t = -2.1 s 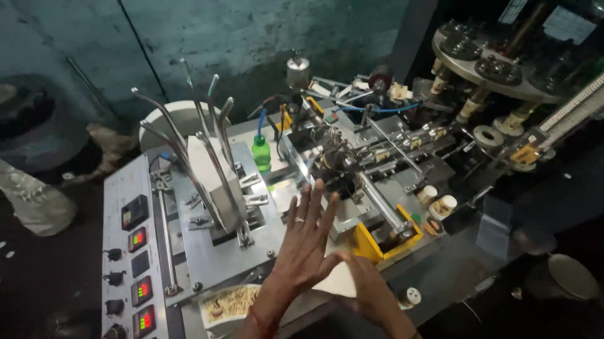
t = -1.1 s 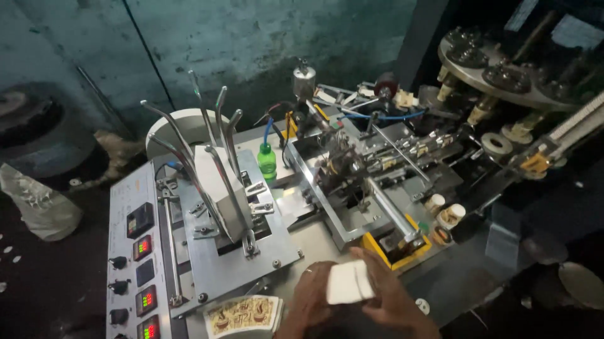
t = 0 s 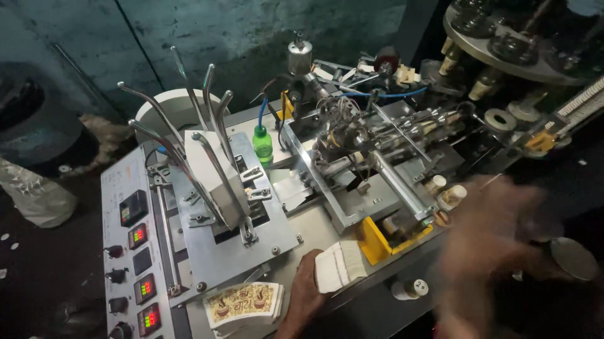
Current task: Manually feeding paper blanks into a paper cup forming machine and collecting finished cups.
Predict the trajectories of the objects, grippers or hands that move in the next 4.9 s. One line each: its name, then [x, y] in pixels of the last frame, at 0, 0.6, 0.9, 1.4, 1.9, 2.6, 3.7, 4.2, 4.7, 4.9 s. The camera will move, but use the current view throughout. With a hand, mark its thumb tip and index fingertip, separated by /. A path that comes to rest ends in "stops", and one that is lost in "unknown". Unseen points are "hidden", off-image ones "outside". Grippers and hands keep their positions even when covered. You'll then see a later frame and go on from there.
thick stack of white paper cup blanks: [339, 266] [342, 281] [350, 268] [285, 226] [154, 28] [198, 134] stops
stack of brown-printed paper cup blanks: [243, 304] [243, 304] [243, 304] [243, 304] [243, 304] [243, 304] [259, 314] [266, 303] [242, 304] [242, 306]
left hand: [335, 276]/[327, 254] [324, 276]/[324, 255] [336, 277]/[325, 243] [271, 293]/[277, 278] [159, 87]/[147, 56] [178, 257]/[158, 242] [252, 323]/[246, 290] [262, 305]/[249, 284] [252, 316]/[232, 295] [253, 316]/[232, 294]
right hand: [452, 228]/[457, 196] [362, 292]/[352, 250] [342, 271]/[345, 240] [289, 221]/[282, 207] outside [277, 155]/[275, 151] [274, 318]/[257, 291] [287, 307]/[260, 281] [264, 312]/[253, 240] [238, 316]/[228, 245]

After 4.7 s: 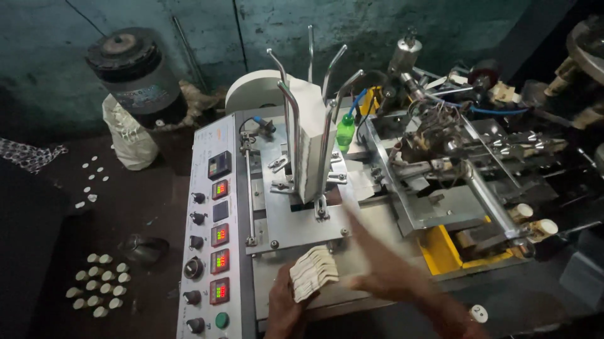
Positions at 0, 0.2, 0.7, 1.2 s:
right hand: [338, 284]/[339, 215] [317, 280]/[321, 213] [340, 264]/[325, 193] [281, 316]/[268, 245]

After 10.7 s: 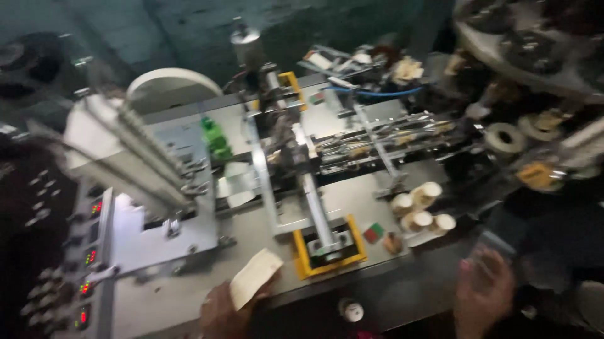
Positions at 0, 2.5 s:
stack of brown-printed paper cup blanks: [255, 278] [234, 281]
left hand: [276, 314]/[242, 296] [218, 287]/[211, 275]

